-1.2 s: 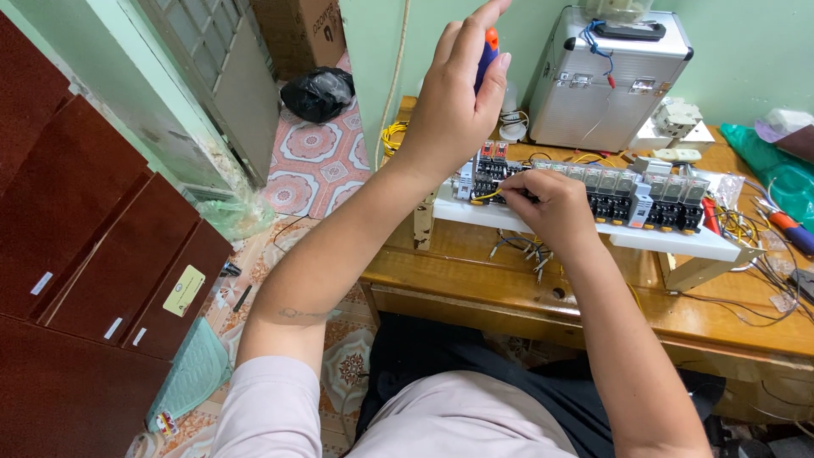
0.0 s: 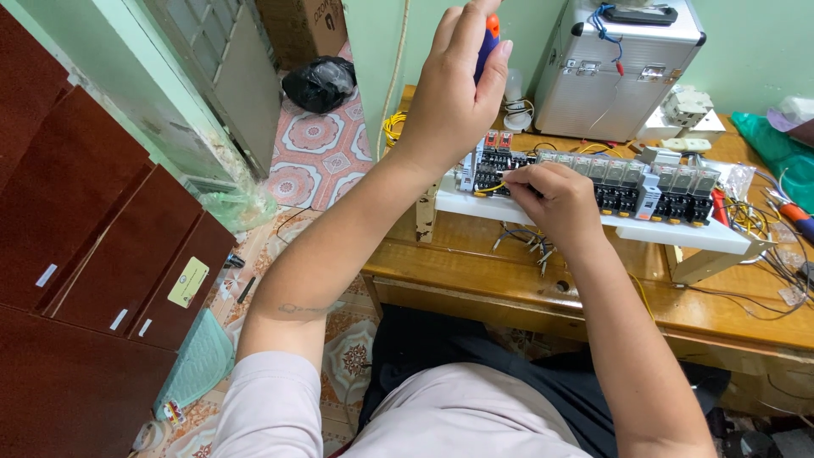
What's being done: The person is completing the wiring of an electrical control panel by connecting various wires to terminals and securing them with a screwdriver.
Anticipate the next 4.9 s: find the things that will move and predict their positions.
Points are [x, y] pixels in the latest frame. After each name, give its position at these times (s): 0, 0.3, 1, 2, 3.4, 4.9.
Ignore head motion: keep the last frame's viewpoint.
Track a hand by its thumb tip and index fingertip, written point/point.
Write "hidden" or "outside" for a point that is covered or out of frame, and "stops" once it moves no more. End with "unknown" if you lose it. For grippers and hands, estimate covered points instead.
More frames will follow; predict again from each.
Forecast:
blue and orange screwdriver: [487, 53] [484, 52] [481, 56] [500, 66] [519, 58] [513, 66]
left hand: [502, 43]/outside [497, 43]/outside [495, 45]/outside [523, 51]/outside [546, 34]/outside [537, 31]/outside
right hand: [509, 182]/[508, 180] [511, 182]/[511, 181] [509, 184]/[508, 184] [498, 188]/[503, 184] [497, 207]/[499, 188] [498, 207]/[501, 188]

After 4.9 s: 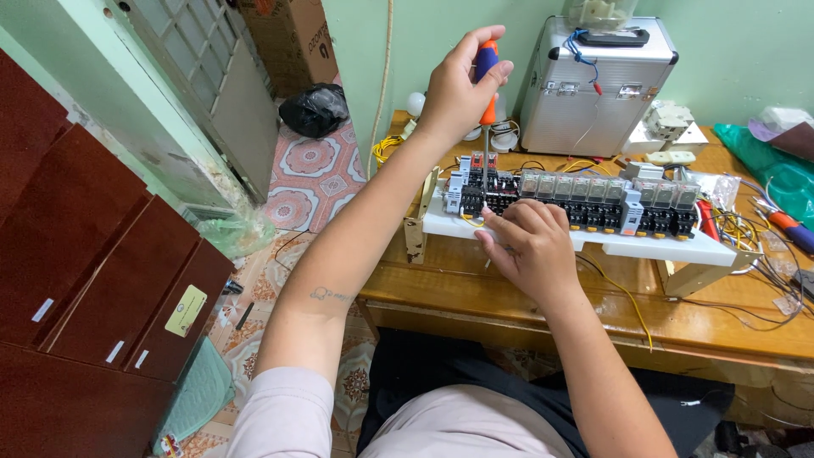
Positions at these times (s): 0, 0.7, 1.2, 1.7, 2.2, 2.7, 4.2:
blue and orange screwdriver: [487, 97] [499, 100] [502, 101] [501, 99] [502, 98] [493, 74] [462, 359]
left hand: [506, 64]/[503, 34] [509, 52]/[521, 36] [539, 61]/[527, 41] [528, 66]/[525, 37] [520, 73]/[525, 34] [505, 33]/[505, 36] [482, 347]/[486, 338]
right hand: [480, 232]/[482, 214] [481, 234]/[485, 212] [482, 236]/[484, 215] [482, 236]/[485, 215] [482, 238]/[484, 213] [488, 243]/[490, 210] [519, 297]/[519, 287]

